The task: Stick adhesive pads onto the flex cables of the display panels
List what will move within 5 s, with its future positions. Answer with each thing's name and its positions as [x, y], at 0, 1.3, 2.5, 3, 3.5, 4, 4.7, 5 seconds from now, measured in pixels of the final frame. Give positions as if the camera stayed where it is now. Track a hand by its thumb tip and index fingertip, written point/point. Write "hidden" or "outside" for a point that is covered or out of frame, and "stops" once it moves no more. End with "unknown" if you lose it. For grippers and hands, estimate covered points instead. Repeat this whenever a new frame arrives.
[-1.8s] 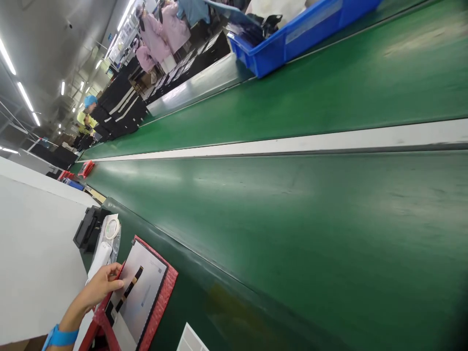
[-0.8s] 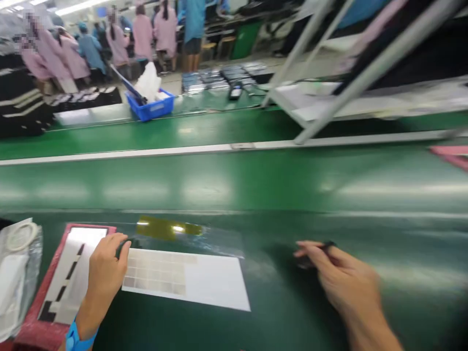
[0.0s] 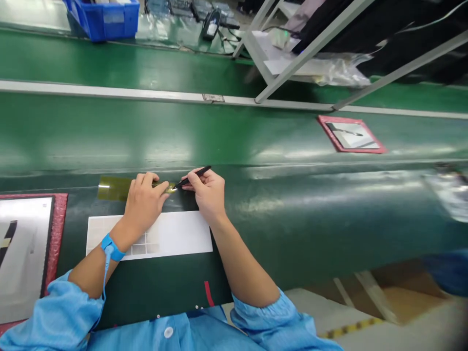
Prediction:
black tweezers: [192, 176] [193, 175] [263, 164] [292, 165] [316, 176] [317, 173] [330, 171] [335, 170]
display panel on pink bubble wrap: [351, 135] [351, 135] [351, 135] [351, 135] [351, 135] [351, 135] [365, 87] [365, 87]
small yellow tape piece: [171, 186] [174, 188] [227, 173] [251, 171] [278, 180] [280, 176] [287, 168] [293, 163]
left hand: [165, 194]/[167, 187] [167, 197]/[170, 187] [151, 179]/[155, 168] unknown
right hand: [187, 171]/[189, 175] [186, 169]/[189, 174] [272, 153]/[255, 163] [298, 152]/[277, 162] [340, 165]/[309, 175] [334, 162]/[307, 176] [359, 160]/[318, 170] [370, 161]/[324, 167]

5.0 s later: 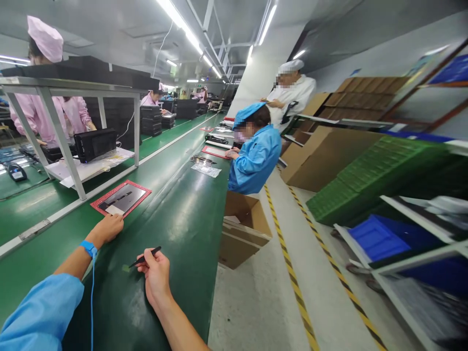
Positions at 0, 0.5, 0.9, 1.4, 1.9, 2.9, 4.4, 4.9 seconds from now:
black tweezers: [145, 257] [156, 251] [179, 252] [175, 269] [166, 283] [180, 338] [178, 337] [187, 333]
display panel on pink bubble wrap: [122, 199] [119, 204] [127, 258] [147, 345] [151, 342] [153, 327] [159, 324] [161, 319]
small yellow tape piece: [126, 268] [137, 257] [160, 247] [159, 277] [155, 305] outside outside outside
left hand: [120, 228]/[120, 226] [118, 228]/[116, 227] [137, 294]/[137, 298] outside outside outside outside outside
right hand: [146, 246]/[145, 252] [158, 240]/[157, 247] [180, 243]/[178, 248] [172, 258]/[175, 270] [158, 271]/[165, 280] [168, 330]/[175, 336] [161, 331]/[177, 340] [176, 325]/[185, 332]

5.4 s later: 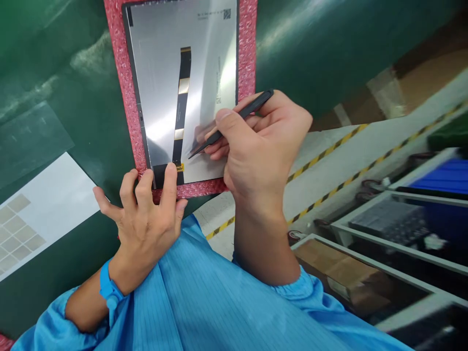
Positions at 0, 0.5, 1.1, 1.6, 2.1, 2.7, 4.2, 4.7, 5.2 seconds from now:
black tweezers: [230, 123] [191, 147] [11, 187] [3, 191] outside outside outside [56, 180] [140, 142]
display panel on pink bubble wrap: [186, 96] [114, 158] outside outside outside outside outside outside [96, 117]
small yellow tape piece: [179, 168] [163, 188] stops
grey adhesive pad: [19, 203] [19, 203] [19, 203] [19, 203] [19, 203] [19, 203] [10, 241] [67, 214] [126, 187]
left hand: [175, 197]/[169, 167] [157, 225]/[138, 196] [43, 229]/[26, 214] [47, 226]/[30, 213] [47, 225]/[31, 213] [48, 226]/[31, 213] [51, 224]/[28, 213] [56, 254]/[48, 245] [154, 208]/[159, 194]
right hand: [213, 107]/[226, 123] [175, 143]/[191, 138] outside/[13, 182] outside/[9, 184] outside/[0, 185] outside/[3, 183] outside unknown

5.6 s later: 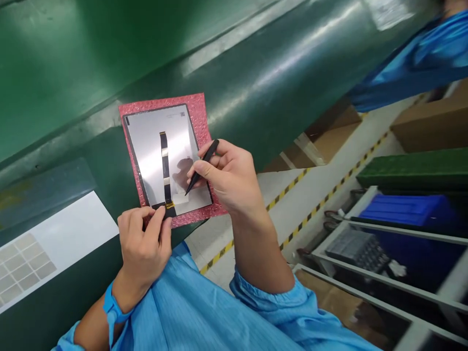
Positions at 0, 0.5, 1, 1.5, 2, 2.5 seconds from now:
black tweezers: [202, 167] [190, 173] stops
grey adhesive pad: [179, 198] [175, 206] stops
right hand: [189, 161]/[200, 158] [177, 174]/[187, 169] [170, 173]/[186, 168] stops

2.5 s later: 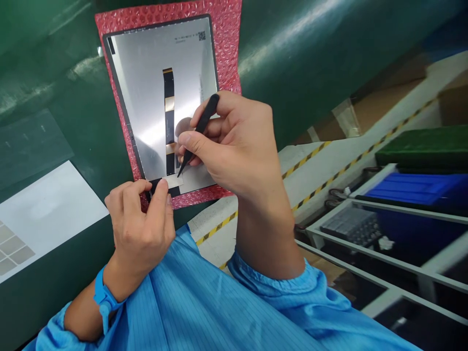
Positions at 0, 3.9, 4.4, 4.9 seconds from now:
black tweezers: [199, 134] [86, 161] outside outside
display panel on pink bubble wrap: [168, 107] outside outside outside
left hand: [161, 198]/[165, 182] outside outside outside
right hand: [170, 136]/[194, 130] [16, 153]/[76, 141] unknown

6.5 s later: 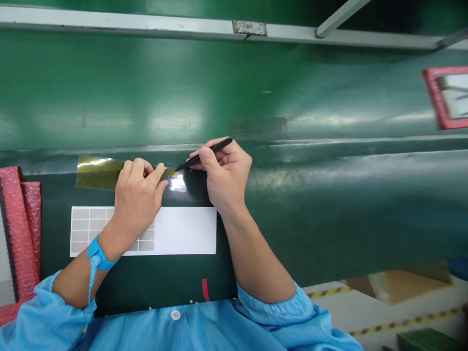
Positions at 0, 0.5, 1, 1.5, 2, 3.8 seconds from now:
black tweezers: [204, 154] [204, 155] [201, 153] [198, 150] [203, 155] [407, 158]
small yellow tape piece: [171, 173] [171, 173] [171, 173] [172, 174] [171, 174] [362, 158]
left hand: [162, 179]/[163, 167] [161, 181]/[163, 167] [161, 181]/[163, 168] [162, 181]/[164, 168] [162, 181]/[163, 169] outside/[349, 52]
right hand: [200, 145]/[202, 152] [196, 148]/[199, 153] [194, 145]/[198, 151] [189, 142]/[195, 148] [198, 144]/[200, 152] outside/[393, 150]

